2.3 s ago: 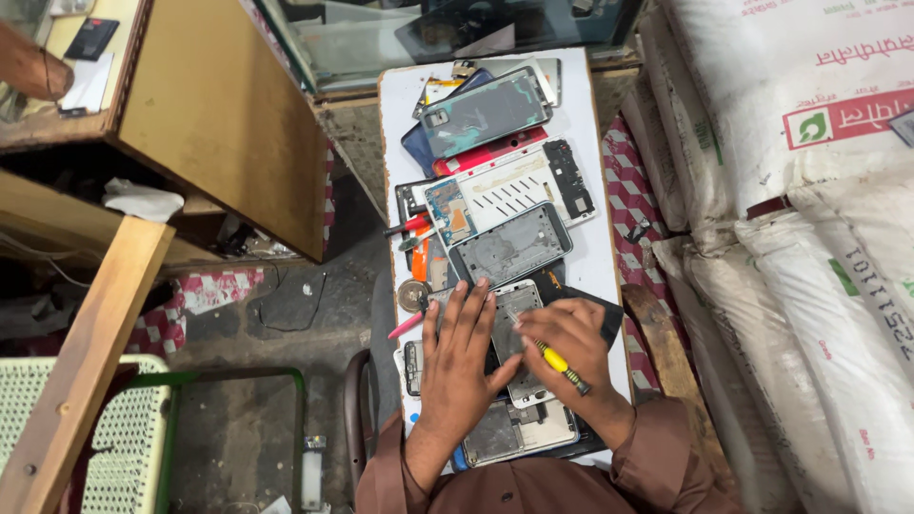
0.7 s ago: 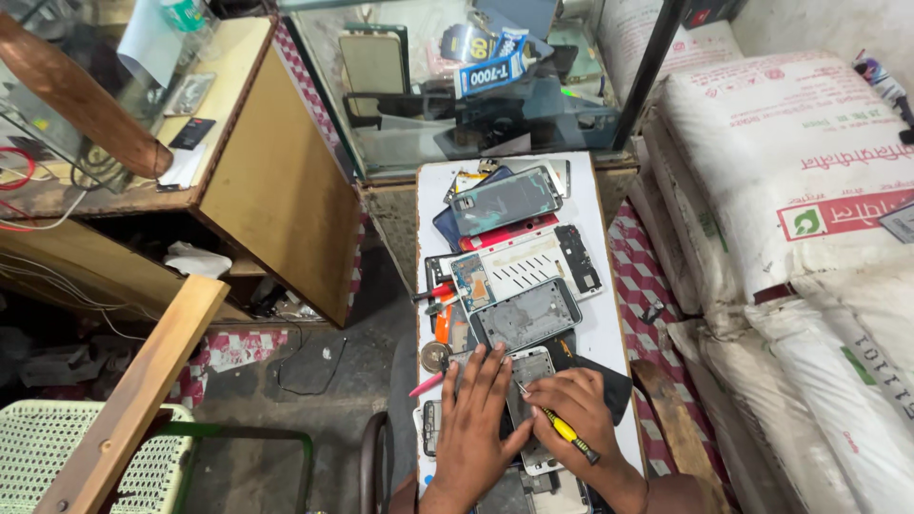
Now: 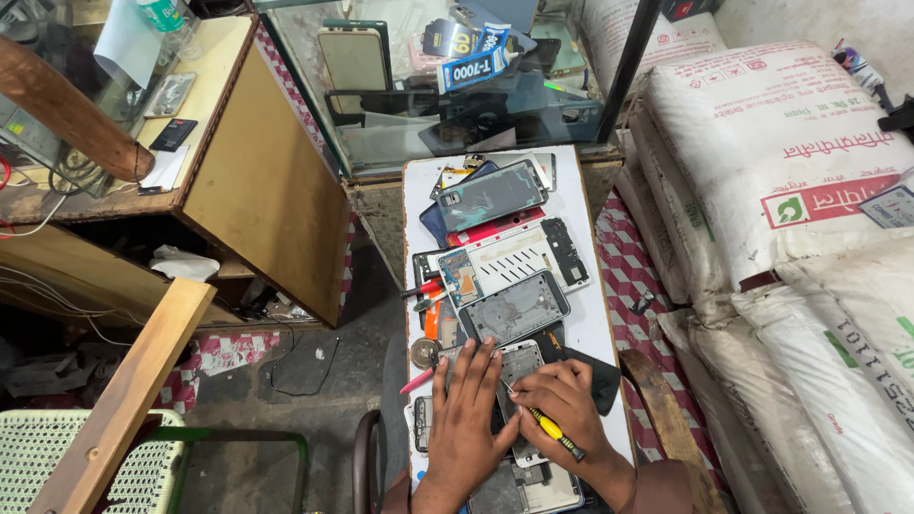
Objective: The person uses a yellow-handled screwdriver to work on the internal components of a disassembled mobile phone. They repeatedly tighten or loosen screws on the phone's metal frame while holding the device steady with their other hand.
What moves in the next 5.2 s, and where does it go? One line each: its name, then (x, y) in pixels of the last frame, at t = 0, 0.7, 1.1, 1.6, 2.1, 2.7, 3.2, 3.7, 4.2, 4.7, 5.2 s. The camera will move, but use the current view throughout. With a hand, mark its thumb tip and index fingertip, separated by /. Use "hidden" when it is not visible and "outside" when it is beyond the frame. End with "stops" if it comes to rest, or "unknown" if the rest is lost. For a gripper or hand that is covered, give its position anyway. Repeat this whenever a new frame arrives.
right hand: (523, 414)/(518, 400) (524, 413)/(519, 398) (531, 404)/(527, 392) (533, 404)/(531, 396) (532, 400)/(530, 390) (525, 406)/(522, 391) (527, 405)/(524, 391) stops

